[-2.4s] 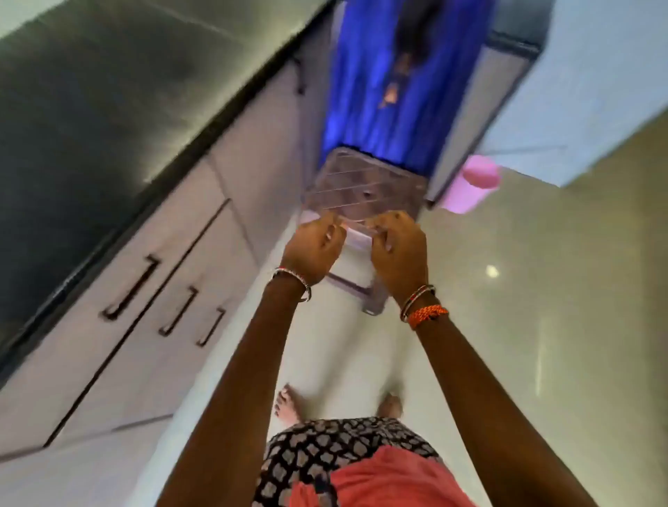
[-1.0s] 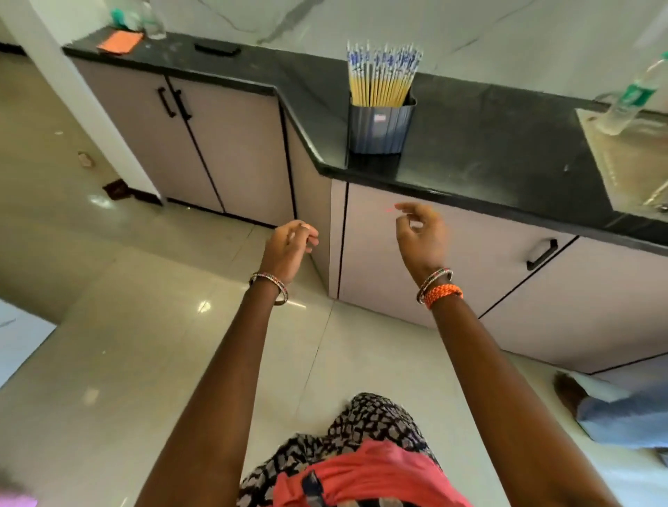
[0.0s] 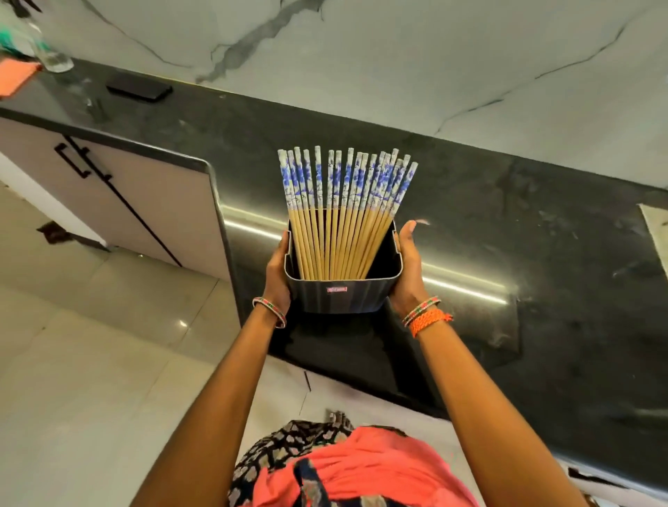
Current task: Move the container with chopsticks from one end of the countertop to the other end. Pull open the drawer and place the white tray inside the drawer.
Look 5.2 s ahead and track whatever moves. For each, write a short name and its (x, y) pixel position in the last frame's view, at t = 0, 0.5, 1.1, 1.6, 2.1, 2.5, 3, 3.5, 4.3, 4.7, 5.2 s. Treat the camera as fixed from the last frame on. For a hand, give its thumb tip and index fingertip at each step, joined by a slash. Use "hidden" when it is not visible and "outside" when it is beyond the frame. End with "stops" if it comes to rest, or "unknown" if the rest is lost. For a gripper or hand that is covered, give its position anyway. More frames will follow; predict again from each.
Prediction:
dark ribbed chopstick container: (342, 280) (303, 280) outside hidden hidden hidden hidden hidden hidden hidden hidden
left hand: (289, 236)/(322, 236) (234, 262)/(253, 249) outside unknown
right hand: (402, 222)/(367, 222) (334, 210)/(304, 223) outside unknown

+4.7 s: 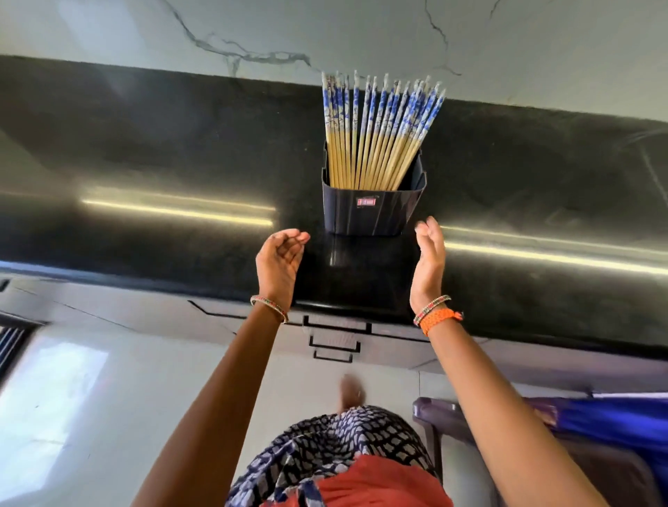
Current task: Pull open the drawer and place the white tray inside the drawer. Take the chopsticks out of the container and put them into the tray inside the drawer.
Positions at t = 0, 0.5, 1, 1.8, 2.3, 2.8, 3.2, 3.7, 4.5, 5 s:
kitchen drawer with black handle: (336, 323) (333, 322) (331, 324) (322, 447) outside (313, 495) stops
white slotted plastic tray: hidden hidden hidden (369, 400) (369, 400) (369, 400) (375, 362) (330, 490) outside outside
left hand: (283, 238)/(299, 232) (315, 333)/(326, 315) (317, 339)/(325, 335) outside/(313, 488) outside (299, 470)/(313, 433) (316, 366)/(329, 342) outside/(284, 497) outside outside/(325, 483)
right hand: (416, 230)/(424, 219) (346, 345)/(344, 323) (339, 343)/(333, 335) outside outside (358, 491)/(361, 452) (382, 404)/(368, 377) outside outside (339, 476)/(341, 471)

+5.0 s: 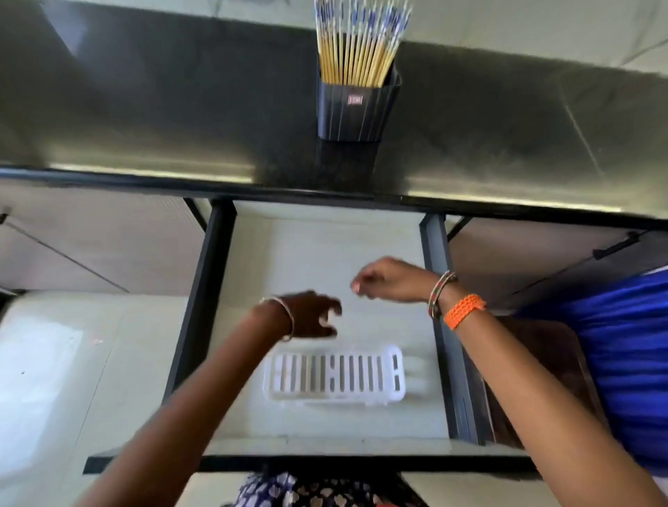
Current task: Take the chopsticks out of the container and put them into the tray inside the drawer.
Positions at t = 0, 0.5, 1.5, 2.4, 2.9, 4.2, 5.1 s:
dark ribbed chopstick container: (356, 107) (357, 120) (348, 125) (348, 125) (348, 125) (354, 123) (353, 119)
pair of blue-topped wooden chopsticks: hidden hidden (440, 90) (333, 379) (331, 386) hidden (333, 386)
pair of blue-topped wooden chopsticks: hidden hidden hidden hidden hidden outside (344, 352)
left hand: (333, 333)/(338, 313) (343, 88)/(348, 60) (390, 146)/(379, 85) (280, 344)/(288, 336) (270, 369)/(266, 367) (333, 66)/(331, 36) (293, 346)/(301, 344)
right hand: (352, 287)/(352, 293) (417, 54)/(409, 56) (460, 77)/(463, 76) (352, 382)/(327, 372) (350, 373)/(334, 376) outside (350, 352)/(321, 336)

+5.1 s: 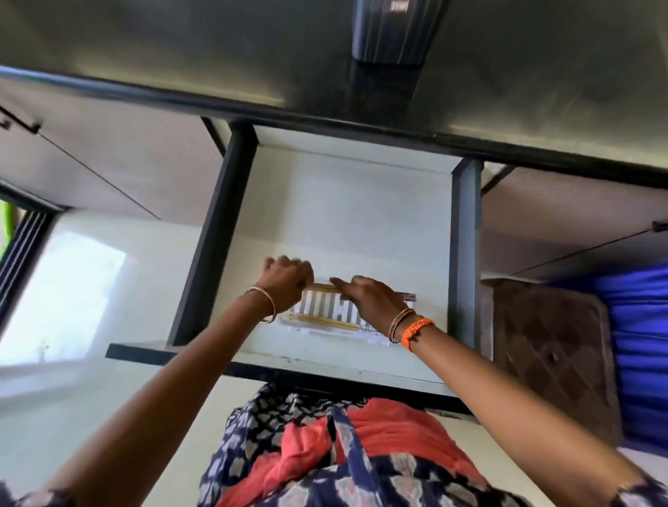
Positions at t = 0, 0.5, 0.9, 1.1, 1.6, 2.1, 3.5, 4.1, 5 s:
dark ribbed chopstick container: (395, 31) (395, 31) (395, 31) (395, 31) (395, 31) (395, 37) (399, 17) stops
pair of blue-topped wooden chopsticks: (350, 290) (337, 309) (336, 314) (337, 315) (343, 305) hidden hidden hidden hidden
pair of blue-topped wooden chopsticks: hidden hidden hidden hidden hidden outside (343, 281) (340, 296) (341, 292)
left hand: (301, 279)/(309, 278) (274, 300)/(278, 302) (274, 301)/(279, 304) (276, 299)/(280, 301) (328, 84)/(331, 62) outside (326, 268)/(309, 287) (278, 294)/(278, 299) (300, 179)/(304, 178)
right hand: (357, 291)/(330, 273) (352, 309)/(328, 297) (352, 308)/(333, 304) (357, 310)/(329, 305) (452, 45)/(426, 41) outside (350, 284)/(335, 268) (357, 297)/(332, 276) (375, 170)/(353, 158)

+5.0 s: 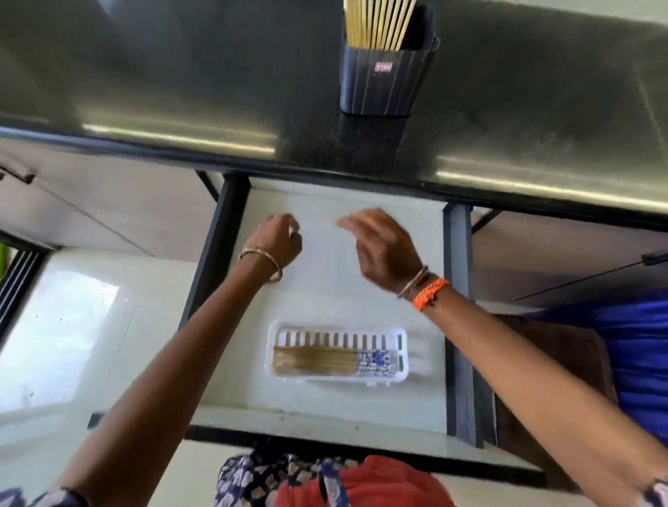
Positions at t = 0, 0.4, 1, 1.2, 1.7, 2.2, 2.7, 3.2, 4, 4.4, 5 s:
dark ribbed chopstick container: (384, 73) (389, 69) (385, 69) (392, 70) (381, 93) (381, 93) (381, 93) (381, 93) (381, 93) (381, 93) (384, 77)
pair of blue-topped wooden chopsticks: hidden (409, 9) (416, 9) outside (409, 192) (333, 337) stops
left hand: (291, 231)/(296, 229) (341, 26)/(344, 9) (324, 38)/(334, 29) (342, 31)/(361, 7) (342, 204)/(350, 219) (275, 320)/(274, 312) (270, 345)/(273, 341) (268, 347)/(275, 342) (268, 347)/(274, 340) (276, 304)/(262, 287) (339, 32)/(350, 13)
right hand: (364, 228)/(342, 216) outside outside outside (454, 183)/(463, 183) (350, 347)/(327, 332) (343, 343)/(335, 338) (352, 346)/(325, 329) (347, 342)/(323, 337) (324, 309)/(319, 307) outside/(413, 16)

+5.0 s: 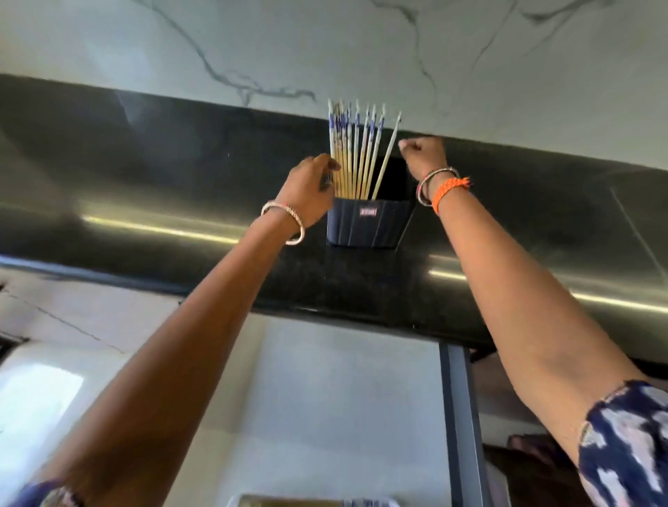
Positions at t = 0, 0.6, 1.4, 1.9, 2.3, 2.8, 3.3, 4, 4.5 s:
pair of blue-topped wooden chopsticks: (384, 165) (401, 135) (334, 452) outside outside (314, 505) outside hidden hidden
pair of blue-topped wooden chopsticks: hidden hidden hidden hidden hidden hidden hidden (365, 161) (383, 135)
left hand: (323, 185)/(335, 168) (337, 201)/(331, 144) (302, 468)/(301, 492) outside outside outside outside (331, 179)/(326, 156) (319, 183)/(319, 161)
right hand: (399, 145)/(396, 167) (412, 97)/(408, 106) (323, 476)/(314, 438) outside unknown

